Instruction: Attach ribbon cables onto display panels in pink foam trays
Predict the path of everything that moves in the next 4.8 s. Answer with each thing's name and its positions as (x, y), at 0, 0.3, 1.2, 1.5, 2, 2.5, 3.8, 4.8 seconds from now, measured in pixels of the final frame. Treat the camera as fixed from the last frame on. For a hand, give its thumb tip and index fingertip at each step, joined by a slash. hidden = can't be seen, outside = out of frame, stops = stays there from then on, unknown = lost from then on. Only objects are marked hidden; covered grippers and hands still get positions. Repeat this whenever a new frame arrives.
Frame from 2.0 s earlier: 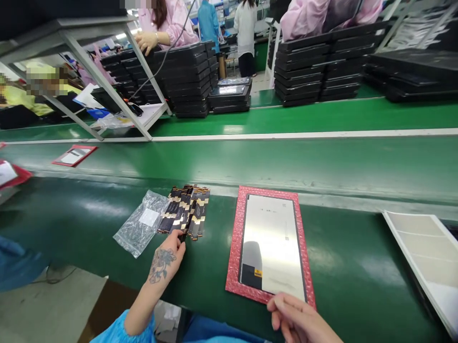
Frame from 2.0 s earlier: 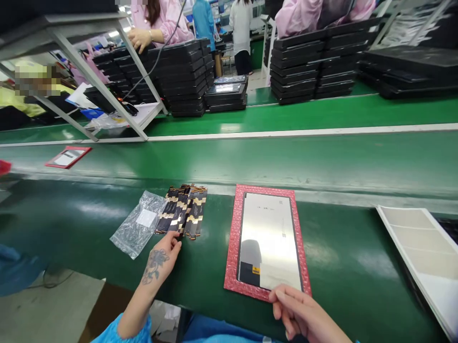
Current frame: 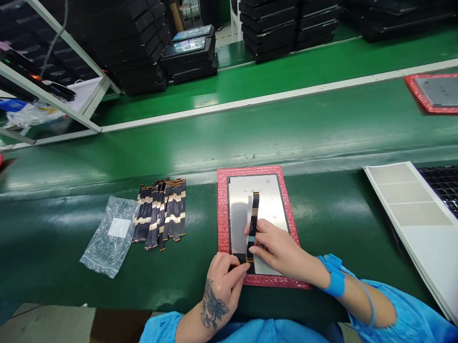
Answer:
display panel in pink foam tray: (258, 223) (258, 223) (258, 223) (258, 223) (258, 223) (258, 223) (261, 236) (221, 130)
black ribbon cable: (253, 225) (253, 225) (252, 225) (253, 226) (252, 226) (254, 226) (276, 243) (220, 125)
left hand: (241, 268)/(251, 264) (241, 268)/(250, 264) (241, 268)/(251, 265) (241, 268)/(251, 265) (239, 274)/(249, 262) (241, 276)/(249, 261) (248, 255)/(246, 239) (205, 121)/(200, 115)
right hand: (250, 243)/(255, 252) (250, 243)/(254, 251) (250, 244)/(251, 251) (250, 244)/(253, 252) (249, 245)/(254, 254) (251, 246)/(251, 253) (261, 215)/(262, 206) (269, 212)/(264, 206)

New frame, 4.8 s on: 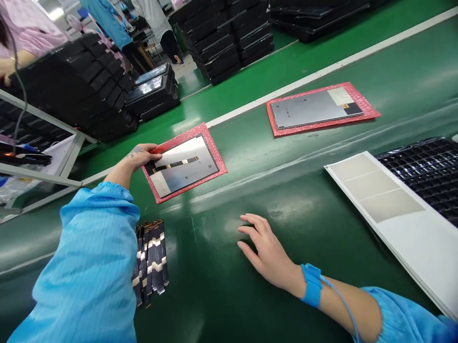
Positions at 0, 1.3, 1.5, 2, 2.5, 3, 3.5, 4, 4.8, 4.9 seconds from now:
display panel in pink foam tray: (184, 164) (85, 215) stops
display panel in pink foam tray: (318, 109) (318, 109) (318, 109) (277, 127) (260, 134) (247, 239) (248, 246) stops
black ribbon cable: (176, 164) (81, 216) stops
black ribbon cable: hidden hidden hidden (150, 252) (152, 255) (160, 251) (241, 249) (248, 241) stops
left hand: (169, 158)/(164, 153) (158, 275)/(158, 274) (157, 275)/(155, 281) (145, 276)/(152, 275) (145, 278)/(150, 280) (153, 292)/(158, 289) (226, 305)/(226, 299) (240, 300)/(241, 306) (243, 309)/(251, 296) (244, 308)/(250, 296)
right hand: (243, 240)/(238, 233) (246, 232)/(245, 225) (264, 190)/(265, 187) (298, 128)/(310, 126) (276, 131)/(277, 132) (250, 285)/(254, 285) (236, 316)/(251, 307) (234, 285)/(255, 283) (247, 275)/(253, 285) (248, 275)/(252, 285)

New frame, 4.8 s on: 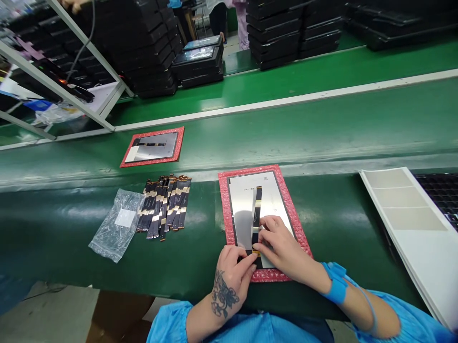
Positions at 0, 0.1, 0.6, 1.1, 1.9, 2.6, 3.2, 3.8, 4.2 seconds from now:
display panel in pink foam tray: (262, 219) (262, 219) (262, 219) (262, 219) (262, 219) (260, 224) (245, 165) (170, 134) (170, 134)
black ribbon cable: (257, 218) (255, 218) (257, 221) (255, 220) (256, 219) (266, 221) (243, 153) (168, 131) (168, 131)
left hand: (250, 262)/(258, 255) (250, 262)/(258, 255) (248, 265)/(258, 259) (246, 266)/(256, 260) (246, 269)/(256, 254) (241, 258)/(240, 236) (207, 157)/(205, 151) (176, 116)/(175, 114) (184, 193)/(180, 195)
right hand: (257, 240)/(262, 247) (257, 240)/(262, 247) (256, 244)/(263, 249) (255, 244)/(260, 250) (259, 232)/(262, 222) (271, 247)/(272, 226) (279, 254)/(276, 234) (280, 247)/(273, 232) (272, 242)/(267, 233)

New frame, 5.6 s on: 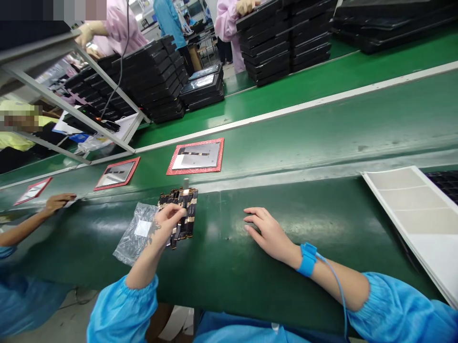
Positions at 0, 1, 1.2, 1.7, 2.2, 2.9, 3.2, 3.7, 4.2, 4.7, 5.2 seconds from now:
black ribbon cable: (182, 209) (254, 206) (254, 205) (256, 218) (251, 209) (242, 207) (243, 208) (247, 204) stops
left hand: (189, 211)/(186, 213) (250, 212)/(252, 208) (250, 212)/(253, 207) (253, 216)/(258, 213) (251, 213)/(253, 221) (238, 203)/(242, 208) (239, 203)/(243, 207) (246, 207)/(247, 215) (247, 209)/(247, 213) (249, 212)/(245, 203) (249, 211)/(245, 202)
right hand: (249, 224)/(244, 224) (255, 218)/(256, 193) (258, 214)/(254, 194) (258, 212)/(250, 209) (254, 212)/(255, 225) (251, 217)/(251, 224) (249, 223)/(252, 231) stops

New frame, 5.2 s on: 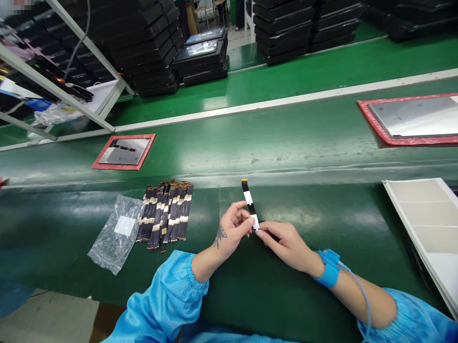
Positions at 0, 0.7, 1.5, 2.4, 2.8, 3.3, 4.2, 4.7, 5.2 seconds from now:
black ribbon cable: (252, 209) (251, 208) (252, 210) (250, 209) (241, 204) (242, 204) (254, 216) (256, 228) (268, 215)
left hand: (257, 218)/(250, 205) (257, 219)/(251, 205) (257, 220)/(251, 206) (254, 217)/(249, 205) (246, 209)/(238, 199) (245, 208)/(238, 199) (258, 221)/(252, 205) (258, 228)/(255, 200) (249, 218)/(247, 191)
right hand: (258, 230)/(254, 238) (258, 229)/(258, 240) (257, 228)/(257, 241) (261, 230)/(257, 237) (258, 234)/(259, 241) (254, 240)/(258, 243) (259, 226)/(260, 229) (262, 230)/(250, 212) (265, 217)/(263, 228)

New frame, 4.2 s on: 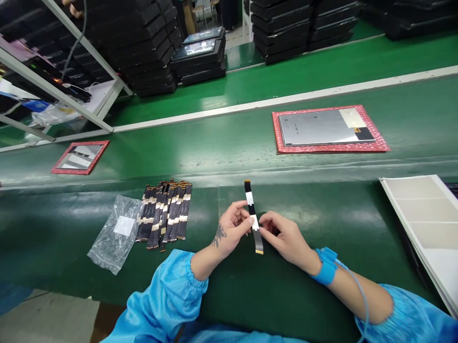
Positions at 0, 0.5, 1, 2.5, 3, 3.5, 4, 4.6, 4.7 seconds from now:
display panel in pink foam tray: (326, 129) (326, 129) (326, 129) hidden (269, 148) (268, 211) stops
black ribbon cable: (253, 214) (256, 226) (267, 213) (260, 210) (253, 209) (226, 213) (261, 231) (272, 207) (271, 208)
left hand: (257, 219)/(251, 204) (257, 227)/(254, 198) (248, 217)/(246, 190) (264, 222)/(264, 212) (258, 219)/(256, 208) (231, 225)/(228, 215) (266, 248)/(270, 239) (252, 248)/(262, 242) (252, 248)/(262, 243)
right hand: (258, 225)/(259, 228) (261, 228)/(249, 211) (264, 216)/(262, 227) unknown

